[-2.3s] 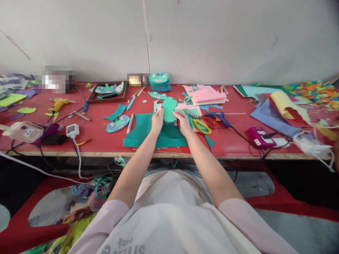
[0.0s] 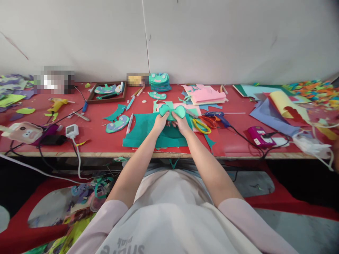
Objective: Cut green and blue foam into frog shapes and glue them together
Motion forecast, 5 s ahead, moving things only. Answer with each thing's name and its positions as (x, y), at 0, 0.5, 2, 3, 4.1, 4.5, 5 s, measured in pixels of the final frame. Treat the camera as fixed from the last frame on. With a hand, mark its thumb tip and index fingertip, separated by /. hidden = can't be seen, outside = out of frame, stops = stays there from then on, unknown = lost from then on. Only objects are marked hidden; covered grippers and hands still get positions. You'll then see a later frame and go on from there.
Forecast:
left hand: (169, 111)/(169, 120) (168, 108)/(170, 122) (162, 108)/(164, 114) (171, 113)/(171, 119) (170, 112)/(168, 120) (175, 115)/(172, 121) (171, 112)/(170, 120)

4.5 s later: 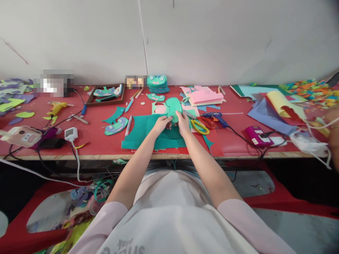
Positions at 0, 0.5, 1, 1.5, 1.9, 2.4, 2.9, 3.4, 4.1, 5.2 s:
green foam frog cutout: (174, 109) (170, 109) (164, 107) (161, 110) (161, 109) (161, 110) (162, 110) (161, 111) (162, 110) (165, 114)
left hand: (173, 116)/(170, 123) (168, 114)/(168, 121) (169, 113)/(167, 120) (171, 113)/(170, 125) (171, 112)/(169, 126) (170, 111)/(170, 126) (172, 111)/(170, 126) (169, 114)/(167, 123) (172, 113)/(168, 124) (167, 111)/(167, 119)
right hand: (176, 110)/(177, 115) (174, 111)/(174, 116) (172, 112)/(173, 119) (173, 111)/(175, 118) (171, 112)/(173, 120) (171, 112)/(173, 120) (172, 112)/(174, 120) (171, 112)/(171, 119) (173, 112)/(174, 118) (169, 115)/(167, 117)

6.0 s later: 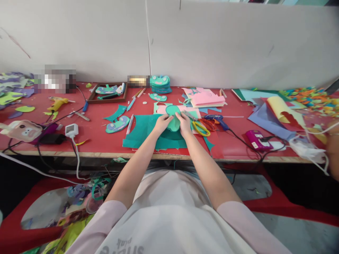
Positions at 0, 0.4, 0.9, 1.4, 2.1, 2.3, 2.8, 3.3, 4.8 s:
green foam frog cutout: (173, 117) (171, 118) (174, 116) (176, 112) (189, 101) (185, 99) (169, 112) (168, 114) hidden
left hand: (173, 117)/(168, 122) (169, 114)/(167, 118) (170, 114)/(168, 119) (167, 113)/(166, 118) (177, 126)/(176, 119) unknown
right hand: (177, 112)/(180, 118) (175, 113)/(178, 119) (180, 111)/(184, 118) (183, 110)/(185, 115) (193, 109)/(195, 111) (191, 105)/(193, 109) (177, 114)/(178, 115) (176, 115)/(177, 117) unknown

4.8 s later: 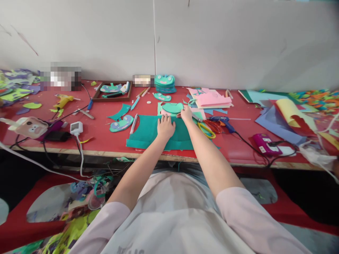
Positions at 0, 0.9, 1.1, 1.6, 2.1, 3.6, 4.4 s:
light blue foam scrap: (211, 111) (211, 111) (211, 111) (211, 111) (211, 111) (202, 104) (210, 90)

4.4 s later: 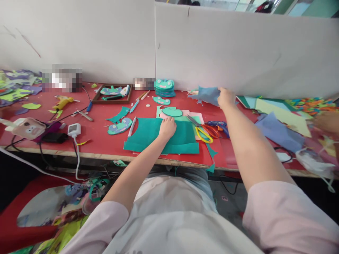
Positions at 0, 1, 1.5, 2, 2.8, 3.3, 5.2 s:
light blue foam scrap: (209, 95) (207, 102) (203, 104) (200, 106) (202, 104) (200, 112) (195, 104)
stack of pink and cream foam sheets: (213, 102) (213, 102) (213, 102) (213, 102) (213, 102) (213, 102) (206, 99)
left hand: (174, 122)/(174, 121) (174, 122)/(174, 121) (174, 122)/(174, 121) (174, 122)/(174, 121) (175, 122)/(175, 121) (191, 121)/(194, 117) (188, 106)/(192, 99)

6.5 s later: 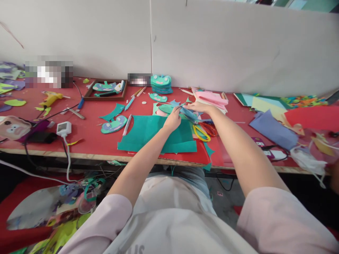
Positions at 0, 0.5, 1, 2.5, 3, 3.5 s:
light blue foam scrap: (189, 114) (209, 76) (205, 76) (177, 102) (160, 104) (174, 107)
left hand: (177, 117)/(184, 107) (179, 117)/(184, 107) (177, 111)/(180, 111) (150, 102)/(154, 107) (149, 103)/(153, 106) (174, 118)/(172, 114)
right hand: (184, 108)/(185, 110) (221, 80)/(219, 78) (201, 84)/(197, 81) (181, 113)/(185, 110) (182, 114)/(182, 111) (173, 115)/(172, 116)

